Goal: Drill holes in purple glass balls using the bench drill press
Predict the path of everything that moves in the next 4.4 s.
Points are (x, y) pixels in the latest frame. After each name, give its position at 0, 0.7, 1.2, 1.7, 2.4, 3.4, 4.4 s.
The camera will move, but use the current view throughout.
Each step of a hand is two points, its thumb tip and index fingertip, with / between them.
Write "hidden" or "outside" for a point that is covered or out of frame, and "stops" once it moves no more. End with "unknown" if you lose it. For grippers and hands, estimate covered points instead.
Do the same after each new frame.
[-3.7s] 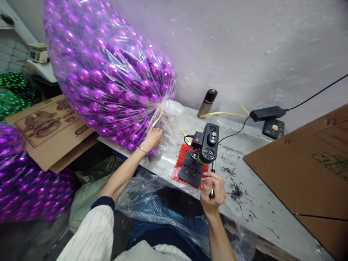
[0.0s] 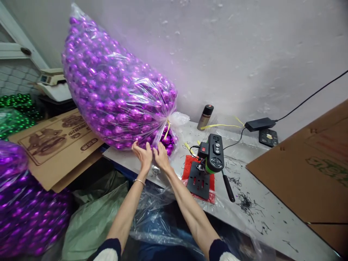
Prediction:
large clear bag of purple balls: (120, 91) (142, 112) stops
black drill press lever: (229, 188) (229, 188) (229, 188) (229, 188) (229, 188) (229, 190) (219, 199)
shiny purple ball: hidden hidden (170, 140) (189, 189) (195, 177) (200, 179) (202, 178)
left hand: (145, 143)/(135, 140) (165, 143)/(168, 139) (174, 145)/(169, 134) (187, 200)/(187, 178) (197, 181)/(192, 170) (205, 187)/(199, 170) (205, 186)/(200, 172)
right hand: (154, 148)/(156, 140) (175, 155)/(177, 149) (176, 197)/(171, 188) (186, 191)/(188, 182) (201, 209)/(193, 208) (217, 197)/(228, 184) (216, 194)/(211, 196)

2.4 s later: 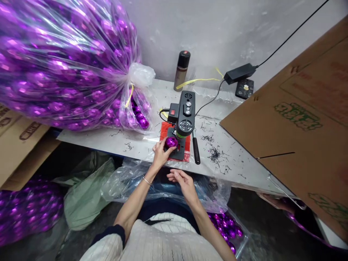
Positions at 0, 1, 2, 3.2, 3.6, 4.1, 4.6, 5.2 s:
black drill press lever: (196, 151) (197, 152) (190, 160) (193, 159) stops
shiny purple ball: hidden hidden hidden hidden (150, 130) (152, 130) (165, 144) (177, 144)
left hand: (174, 146)/(169, 137) (181, 150)/(175, 136) (181, 149)/(176, 137) (147, 119)/(144, 117) (153, 132)/(149, 125) (151, 129)/(151, 125) (168, 142)/(164, 137) (182, 149)/(175, 138)
right hand: (174, 172)/(169, 171) (185, 161)/(195, 148) (186, 157)/(182, 160) (189, 152)/(183, 157) stops

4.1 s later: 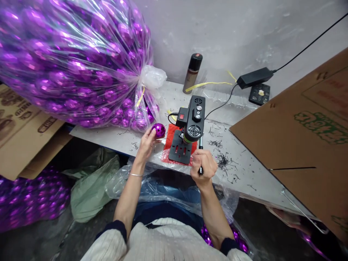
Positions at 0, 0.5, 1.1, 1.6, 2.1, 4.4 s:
shiny purple ball: (159, 131) (171, 146) (183, 147) (183, 147) (184, 147) hidden
left hand: (159, 130)/(158, 126) (174, 145)/(171, 139) (188, 153)/(181, 140) (187, 152)/(182, 141) (186, 152)/(182, 140) (170, 166)/(171, 169)

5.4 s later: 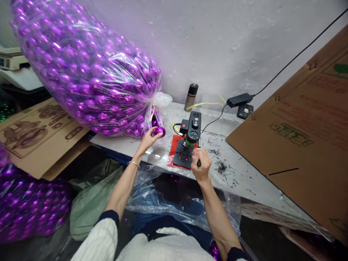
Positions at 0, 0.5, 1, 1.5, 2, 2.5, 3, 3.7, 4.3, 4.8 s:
shiny purple ball: (159, 132) (174, 147) (176, 147) (182, 152) (185, 153) (186, 152) (185, 151) hidden hidden hidden
shiny purple ball: hidden hidden hidden hidden hidden hidden hidden (154, 124) (166, 138) (183, 152)
left hand: (163, 134)/(159, 128) (170, 143)/(171, 141) (175, 145)/(173, 143) (184, 156)/(181, 147) (189, 157)/(185, 147) (188, 157)/(185, 147) (187, 156)/(184, 146) (156, 130)/(156, 126) (163, 135)/(164, 132) (186, 156)/(181, 148)

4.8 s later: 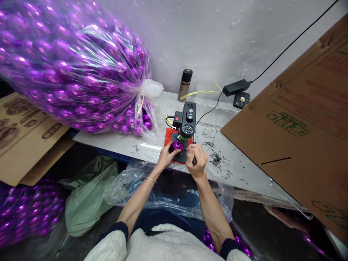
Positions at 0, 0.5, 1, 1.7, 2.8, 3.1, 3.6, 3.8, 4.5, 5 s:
shiny purple ball: (177, 146) (180, 147) (179, 146) (181, 173) hidden hidden hidden hidden hidden hidden
shiny purple ball: hidden hidden hidden hidden (164, 142) (174, 144) (174, 147) (172, 146) (180, 147) (180, 147)
left hand: (180, 150)/(175, 141) (183, 151)/(178, 141) (182, 151)/(178, 141) (182, 184)/(176, 159) (164, 140)/(162, 135) (177, 148)/(174, 139) (177, 152)/(173, 140) (174, 147)/(172, 138) (183, 152)/(179, 141) (183, 152)/(179, 141)

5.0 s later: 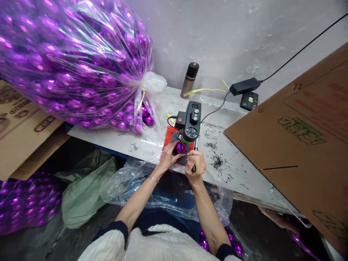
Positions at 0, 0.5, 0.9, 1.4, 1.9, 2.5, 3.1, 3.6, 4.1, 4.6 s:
shiny purple ball: (181, 147) (181, 147) (181, 147) (179, 174) hidden hidden hidden hidden hidden hidden
shiny purple ball: hidden hidden hidden hidden (144, 114) (159, 140) (180, 147) stops
left hand: (184, 153)/(180, 141) (183, 153)/(180, 141) (183, 153)/(180, 141) (181, 186)/(180, 168) (151, 118)/(147, 116) (159, 137)/(158, 132) (183, 152)/(179, 141) stops

